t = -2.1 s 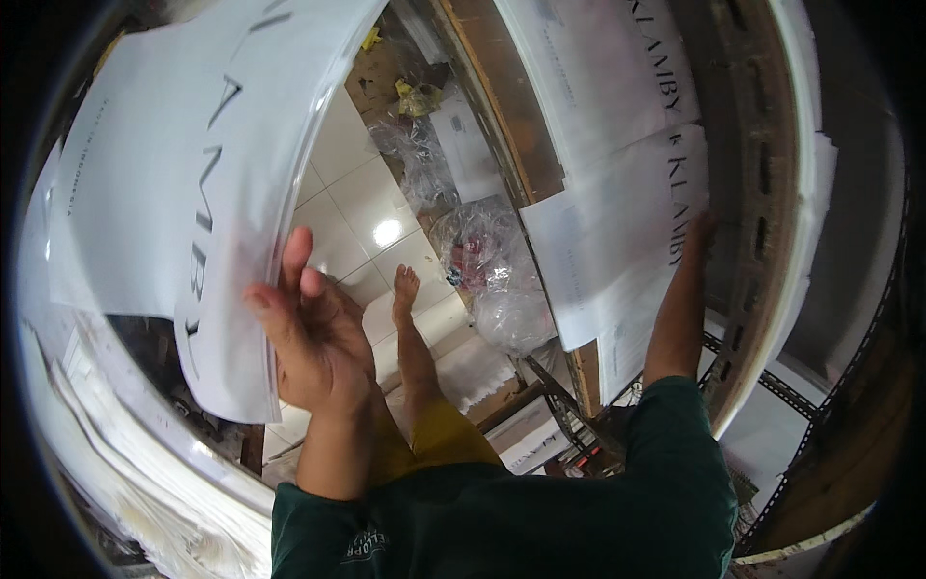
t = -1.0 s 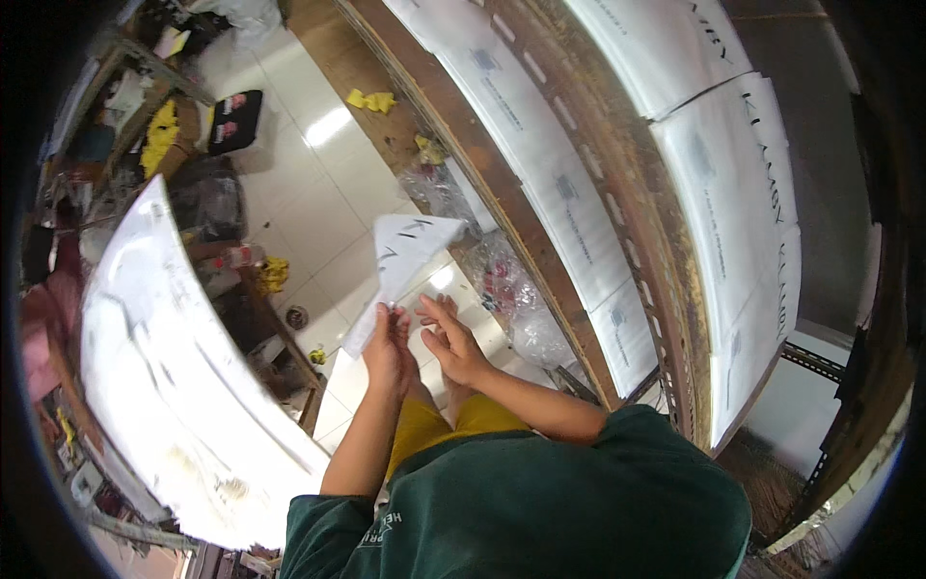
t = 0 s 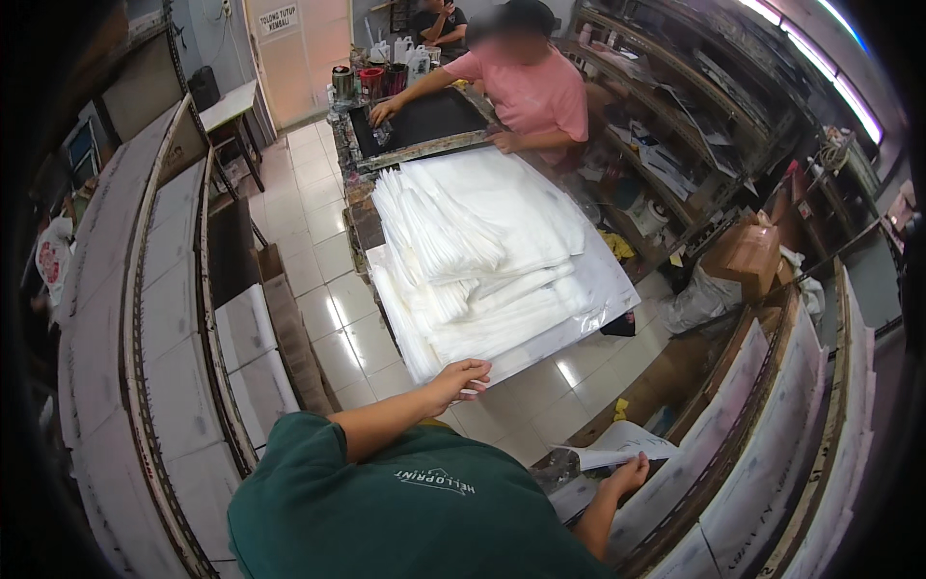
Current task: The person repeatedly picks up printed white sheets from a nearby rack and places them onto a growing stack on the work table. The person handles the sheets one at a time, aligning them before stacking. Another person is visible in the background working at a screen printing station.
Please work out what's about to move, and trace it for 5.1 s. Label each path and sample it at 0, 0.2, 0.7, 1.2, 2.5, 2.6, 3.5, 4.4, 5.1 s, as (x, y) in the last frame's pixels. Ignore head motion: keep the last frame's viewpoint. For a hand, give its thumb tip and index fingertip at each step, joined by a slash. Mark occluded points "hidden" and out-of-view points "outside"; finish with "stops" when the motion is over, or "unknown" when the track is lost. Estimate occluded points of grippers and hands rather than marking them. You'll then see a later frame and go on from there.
white KLAMBY printed sheet: (615, 447) (617, 447) (598, 443) (601, 453) (586, 476) (590, 479) (550, 519) outside outside
white KLAMBY printed sheet: hidden hidden hidden hidden (414, 113) (414, 113) (511, 197) (600, 415) (573, 443)
left hand: (488, 367)/(491, 370) (501, 344)/(506, 344) (491, 320)/(498, 322) (498, 317)/(504, 322) (498, 278)/(505, 280) (497, 255)/(503, 258) (525, 224)/(528, 226) (603, 418)/(608, 423) (566, 433)/(567, 433)
right hand: (634, 459)/(641, 452) (638, 453)/(646, 445) (632, 451)/(639, 444) (629, 463)/(638, 455) (620, 486)/(632, 479) (620, 488)/(632, 481) (558, 551)/(569, 557) outside outside

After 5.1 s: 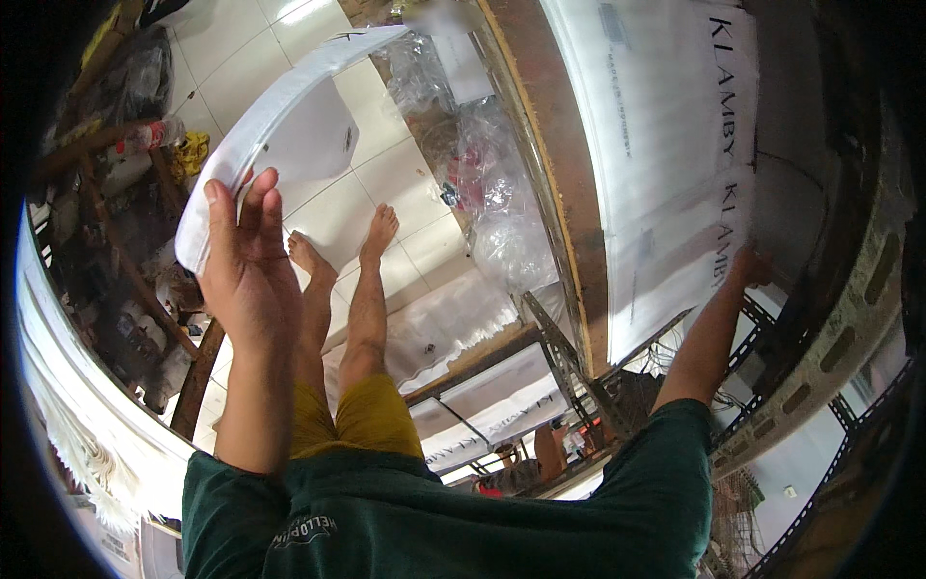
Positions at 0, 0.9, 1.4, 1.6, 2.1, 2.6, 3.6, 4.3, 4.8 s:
white KLAMBY printed sheet: (673, 261) hidden hidden hidden hidden hidden hidden (656, 337) (656, 337)
white KLAMBY printed sheet: (282, 123) outside outside outside (357, 573) (490, 563) (340, 528) outside outside
left hand: (220, 199)/(236, 168) (304, 377)/(339, 353) outside/(276, 537) outside/(214, 575) unknown
right hand: (754, 240)/(765, 251) (494, 346)/(506, 259) (352, 411)/(318, 336) (516, 342)/(515, 304) (514, 448)/(537, 430) (505, 477)/(522, 467) (459, 474)/(486, 450) (468, 545)/(492, 538) outside

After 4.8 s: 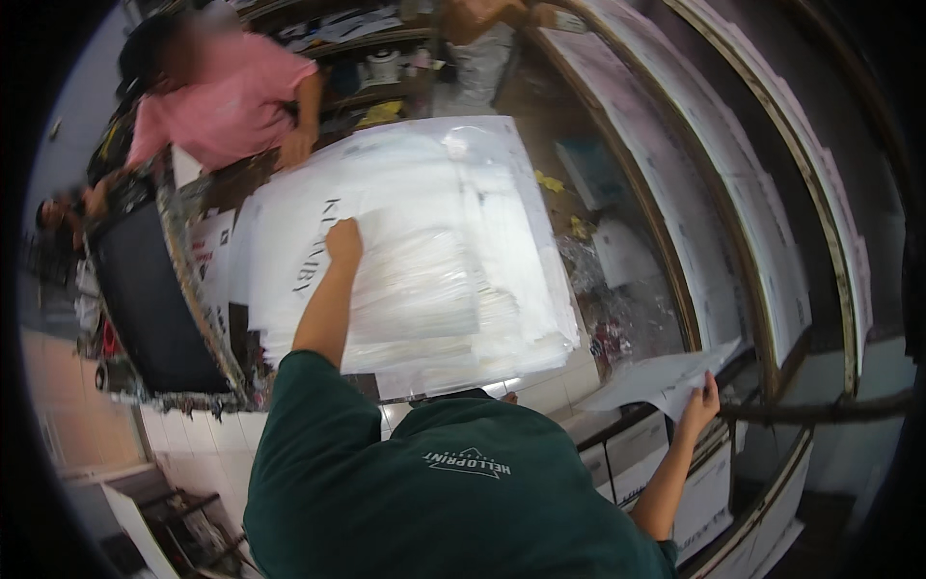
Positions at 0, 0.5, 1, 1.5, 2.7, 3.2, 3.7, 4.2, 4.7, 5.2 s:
white KLAMBY printed sheet: (658, 381) (744, 410) (759, 519) (754, 509) (790, 532) stops
white KLAMBY printed sheet: (289, 253) (454, 152) (657, 226) (708, 329) (699, 307) (736, 326) (714, 377) (693, 376) (683, 352) (682, 333)
left hand: (348, 229)/(347, 232) (453, 176)/(458, 160) (640, 222)/(649, 216) (696, 248)/(707, 239) (692, 251)/(700, 237) (708, 302)/(712, 284) (669, 354)/(691, 329) (585, 387)/(590, 370) (564, 353)/(561, 334) (524, 290)/(518, 266)
right hand: (695, 392)/(707, 372) (789, 426)/(793, 400) outside/(771, 578) (755, 578)/(762, 571) (841, 362)/(847, 354) (695, 342)/(701, 331) (703, 368)/(709, 355) (711, 382)/(717, 368) (713, 342)/(716, 328) (718, 337)/(723, 322)

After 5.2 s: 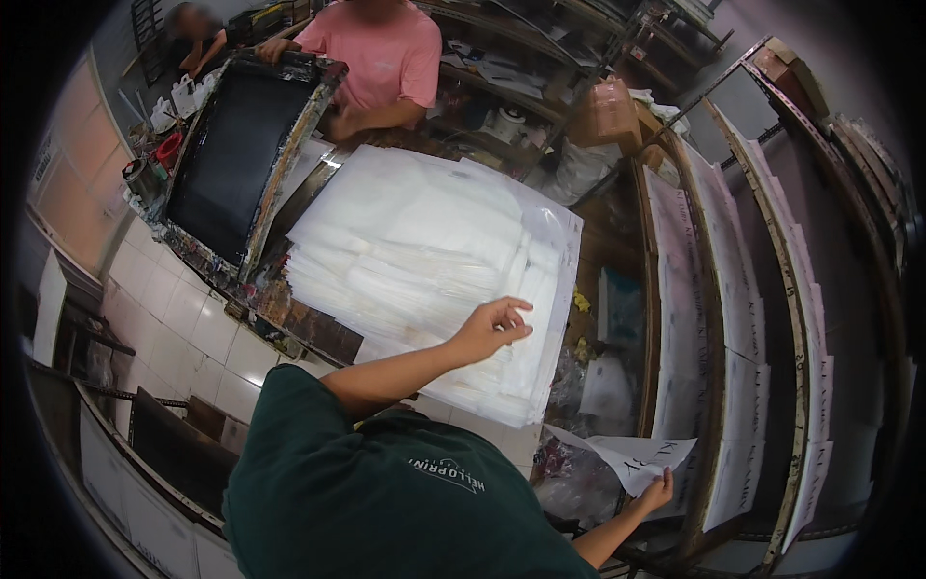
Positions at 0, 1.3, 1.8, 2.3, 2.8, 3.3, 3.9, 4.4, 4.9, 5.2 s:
white KLAMBY printed sheet: (629, 456) (641, 462) (672, 566) outside outside outside outside stops
white KLAMBY printed sheet: hidden (374, 194) (529, 217) (620, 349) (598, 457) (588, 473) (587, 501) (553, 489) (497, 502) (515, 534)
left hand: (525, 331)/(529, 312) (400, 224)/(394, 214) (543, 232)/(551, 238) (608, 341)/(609, 353) (600, 403)/(594, 414) (589, 412)/(585, 426) (585, 442)/(589, 463) (553, 442)/(553, 466) (472, 500)/(467, 520) (442, 443)/(447, 462)
right hand: (659, 479)/(669, 468) (658, 492)/(677, 478) outside unknown

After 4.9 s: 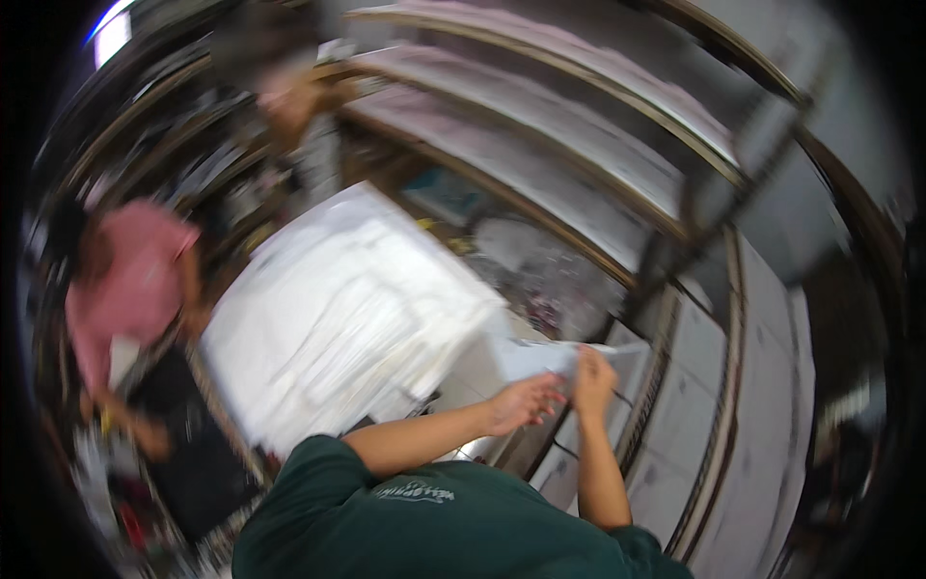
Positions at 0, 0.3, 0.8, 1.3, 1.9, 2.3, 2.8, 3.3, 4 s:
white KLAMBY printed sheet: (557, 362) (593, 363) (587, 346) (589, 329) (593, 320) (644, 318) (754, 501) (735, 488) (728, 494)
white KLAMBY printed sheet: hidden hidden hidden hidden (247, 354) (293, 304) (455, 295) (537, 439) (525, 474)
left hand: (546, 377)/(563, 390) (487, 381)/(505, 386) (355, 376)/(375, 365) (285, 383)/(290, 376) (272, 342)/(279, 337) (331, 257)/(336, 260) (447, 311)/(457, 306) (486, 426)/(493, 419) (510, 424)/(513, 428)
right hand: (585, 356)/(583, 349) (637, 336)/(638, 323) (626, 316)/(629, 299) (622, 311)/(621, 293) (614, 310)/(613, 286) (700, 291)/(689, 257) (817, 534)/(823, 513) (795, 520)/(798, 505) (785, 528)/(792, 513)

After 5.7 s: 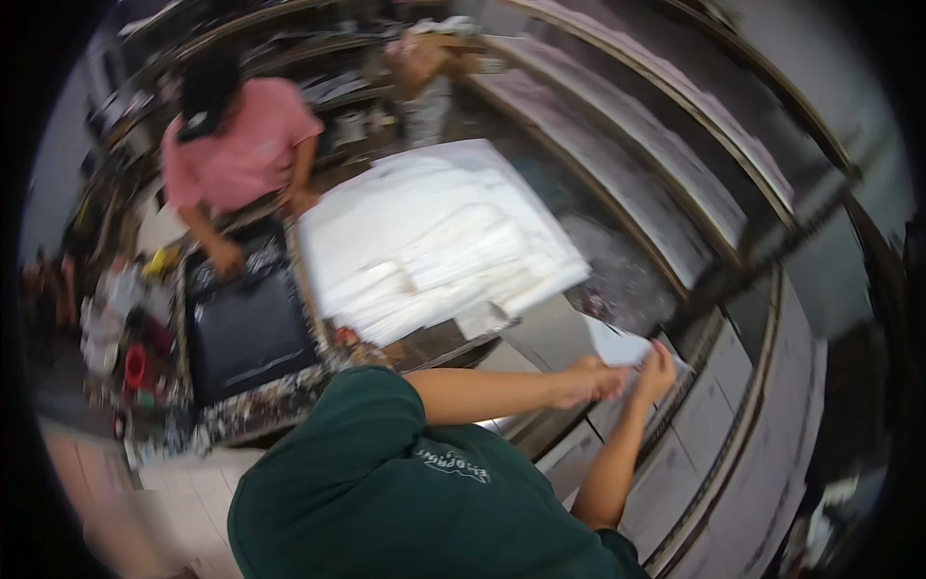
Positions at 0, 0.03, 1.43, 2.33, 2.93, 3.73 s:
white KLAMBY printed sheet: (619, 345) (621, 345) (634, 381) (639, 357) outside outside
white KLAMBY printed sheet: hidden hidden hidden (364, 225) (600, 234) (615, 394)
left hand: (620, 361)/(626, 362) (618, 375)/(624, 376) (411, 281)/(420, 288) (413, 216)/(424, 216) (590, 256)/(603, 269) (609, 341)/(613, 359)
right hand: (652, 348)/(652, 339) (662, 355)/(662, 344) (660, 380)/(668, 367) (660, 360)/(669, 333) unknown

